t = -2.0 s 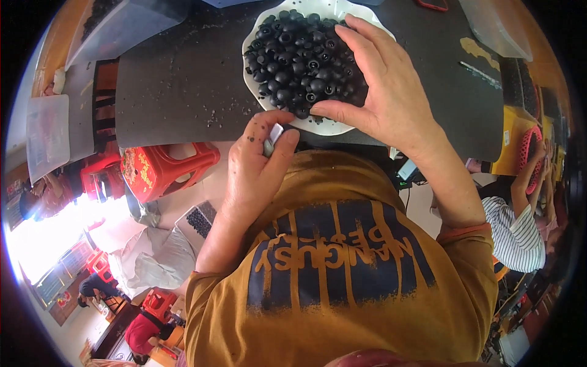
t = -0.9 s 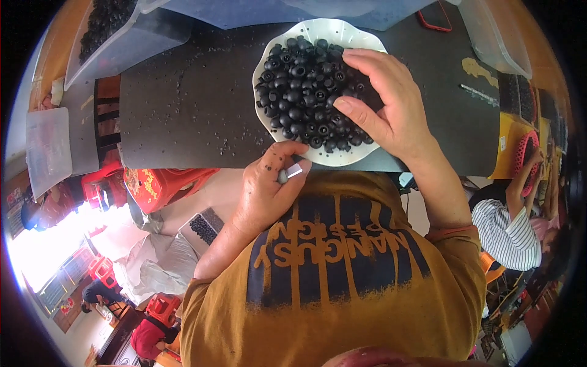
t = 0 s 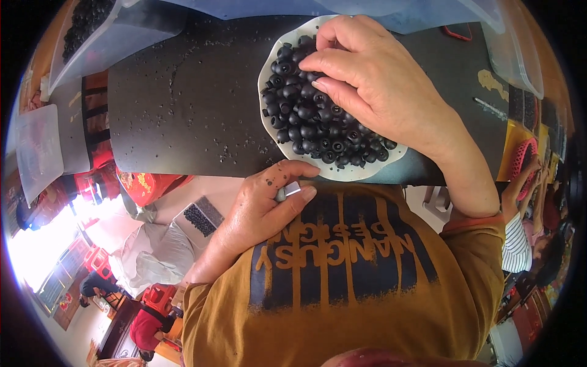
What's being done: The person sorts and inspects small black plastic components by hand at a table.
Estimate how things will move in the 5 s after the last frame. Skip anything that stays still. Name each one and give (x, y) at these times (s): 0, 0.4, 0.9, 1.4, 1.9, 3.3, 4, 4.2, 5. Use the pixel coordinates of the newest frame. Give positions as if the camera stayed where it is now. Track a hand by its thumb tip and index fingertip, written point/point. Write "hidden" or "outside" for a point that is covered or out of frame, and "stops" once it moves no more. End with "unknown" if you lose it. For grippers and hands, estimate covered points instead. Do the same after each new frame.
small knife with pale green handle: (285, 192) (276, 191) (281, 162) (268, 163) (242, 194) hidden (286, 229) (290, 228) (274, 215)
round black plastic part: (315, 77) (336, 81) (383, 157) (381, 170) hidden hidden hidden hidden hidden
left hand: (311, 193)/(311, 174) (309, 191)/(307, 171) (326, 164)/(308, 150) (324, 167)/(311, 147) (269, 210)/(260, 194) (132, 214)/(140, 211) (289, 232)/(292, 234) (292, 228)/(296, 230) (275, 217)/(278, 218)
right hand: (329, 79)/(318, 63) (351, 98)/(332, 76) (403, 184)/(367, 139) (375, 190)/(372, 156) (302, 207)/(263, 188) (435, 249)/(413, 217) (250, 313)/(217, 293) (235, 321)/(213, 302) (274, 299)/(259, 292)

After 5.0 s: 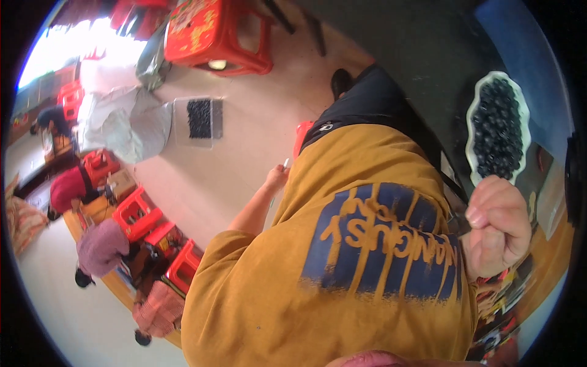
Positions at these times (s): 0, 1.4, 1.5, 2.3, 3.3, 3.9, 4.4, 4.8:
small knife with pale green handle: (286, 164) hidden hidden (394, 127) (477, 195) (473, 193) (470, 193) (466, 197)
round black plastic part: hidden (504, 182) (504, 182) (519, 202) (494, 205) (494, 205) (488, 202) (484, 198)
left hand: (286, 167)/(286, 169) (315, 102)/(313, 107) (317, 102)/(315, 106) (404, 129)/(402, 126) (479, 223)/(479, 188) (474, 227)/(473, 188) (473, 222)/(465, 185) (471, 221)/(457, 188)
right hand: (487, 232)/(489, 216) (501, 188)/(508, 183) (501, 188)/(508, 184) (520, 204)/(520, 196) (505, 201)/(496, 199) (503, 204)/(494, 200) (498, 203)/(487, 199) (493, 202)/(486, 200)

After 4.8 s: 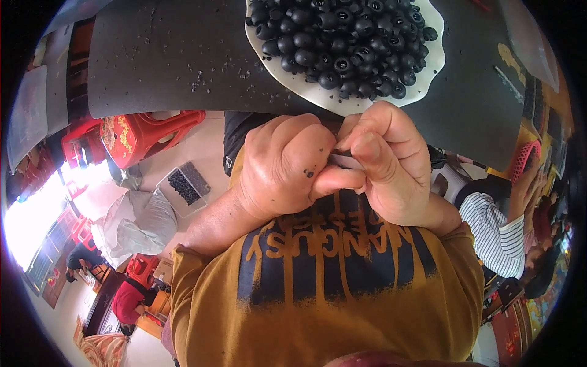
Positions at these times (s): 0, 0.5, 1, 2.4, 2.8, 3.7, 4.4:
small knife with pale green handle: (337, 160) (275, 155) hidden (183, 76) (184, 78) (184, 76) (281, 95)
round black plastic part: (343, 154) (349, 141) hidden hidden hidden hidden hidden
round black plastic part: hidden hidden hidden (397, 87) (397, 84) (406, 73) (422, 77)
left hand: (367, 186)/(316, 156) (328, 203)/(294, 144) unknown
right hand: (370, 147)/(356, 150) (382, 129)/(355, 130) (406, 156)/(402, 129) (399, 102)/(417, 91) (403, 99)/(419, 89) (411, 88)/(418, 66) (427, 96)/(435, 71)

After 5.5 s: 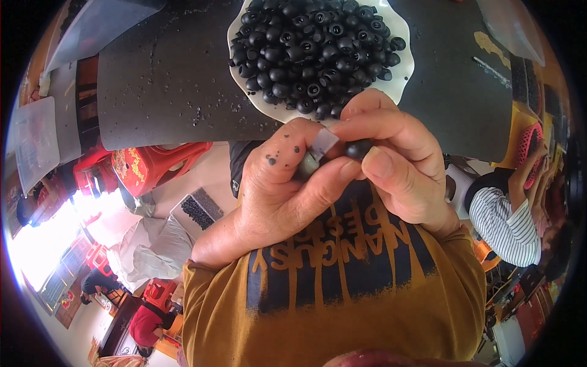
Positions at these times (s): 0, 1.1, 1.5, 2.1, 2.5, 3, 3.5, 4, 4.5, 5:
small knife with pale green handle: (313, 158) (335, 160) (336, 157) (295, 158) (310, 172) (91, 77) (190, 121) (192, 124) (234, 141) (287, 149)
round black plastic part: (359, 150) (349, 166) (342, 166) (328, 160) (331, 157) hidden hidden hidden hidden hidden
round black plastic part: (397, 44) (397, 44) (397, 44) (397, 44) (397, 44) (397, 44) (397, 44) (413, 45) (397, 98) (348, 137)
left hand: (352, 174)/(342, 146) (368, 201)/(329, 157) (363, 203)/(325, 136) (338, 200)/(295, 152) (332, 182)/(323, 142) unknown
right hand: (380, 167)/(337, 136) (366, 160)/(345, 148) (361, 158)/(341, 150) (348, 151)/(326, 149) (356, 150)/(345, 135) (427, 139)/(417, 120) (419, 57)/(417, 37) (415, 56)/(417, 47) (425, 108)/(383, 67) (378, 126)/(346, 126)

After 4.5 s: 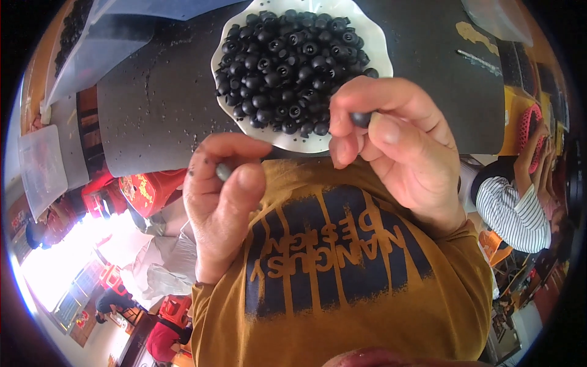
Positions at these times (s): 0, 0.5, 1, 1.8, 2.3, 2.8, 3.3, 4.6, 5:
small knife with pale green handle: (223, 171) (270, 175) (298, 180) (302, 182) (308, 177) (286, 176) (290, 184) (180, 157) (186, 158)
round black plastic part: (361, 118) (318, 161) (314, 186) (309, 189) (308, 184) (311, 181) hidden hidden hidden
left hand: (246, 170)/(249, 148) (312, 196)/(290, 158) (336, 213)/(298, 164) (339, 213)/(295, 171) (339, 199)/(291, 173) (327, 224)/(284, 170) (324, 194)/(295, 154) (172, 119)/(180, 110) (178, 121)/(186, 113)
right hand: (388, 126)/(346, 90) (340, 152)/(318, 150) (323, 160)/(313, 167) (323, 165)/(318, 177) (320, 163)/(319, 173) (321, 152)/(317, 171) (327, 159)/(318, 170) (381, 85)/(381, 64) (385, 84)/(392, 69)

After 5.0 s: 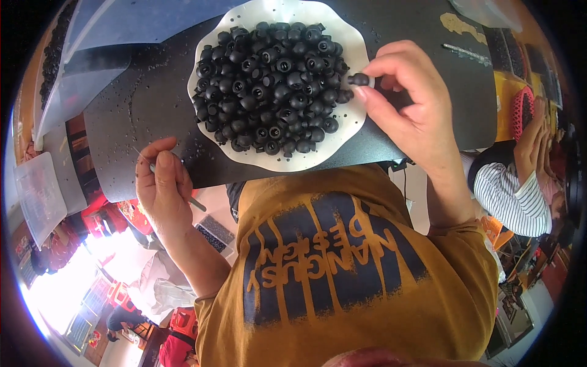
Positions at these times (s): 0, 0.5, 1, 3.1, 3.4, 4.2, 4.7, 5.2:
small knife with pale green handle: (174, 185) (235, 207) (262, 191) (286, 187) (293, 188) (304, 200) (270, 192) (271, 197)
round black plastic part: (360, 80) (349, 159) (308, 185) (306, 193) (302, 196) (294, 203) (291, 202) hidden
left hand: (162, 151)/(169, 140) (266, 205)/(262, 179) (294, 197)/(295, 183) (332, 216)/(288, 179) (332, 217)/(290, 180) (334, 216)/(288, 187) (320, 229)/(271, 189) (304, 207)/(287, 181)
right hand: (366, 92)/(372, 77) (357, 183)/(361, 145) (323, 207)/(299, 170) (329, 166)/(306, 172) (324, 167)/(298, 176) (318, 190)/(297, 186) (317, 179)/(292, 185) (318, 192)/(305, 180)

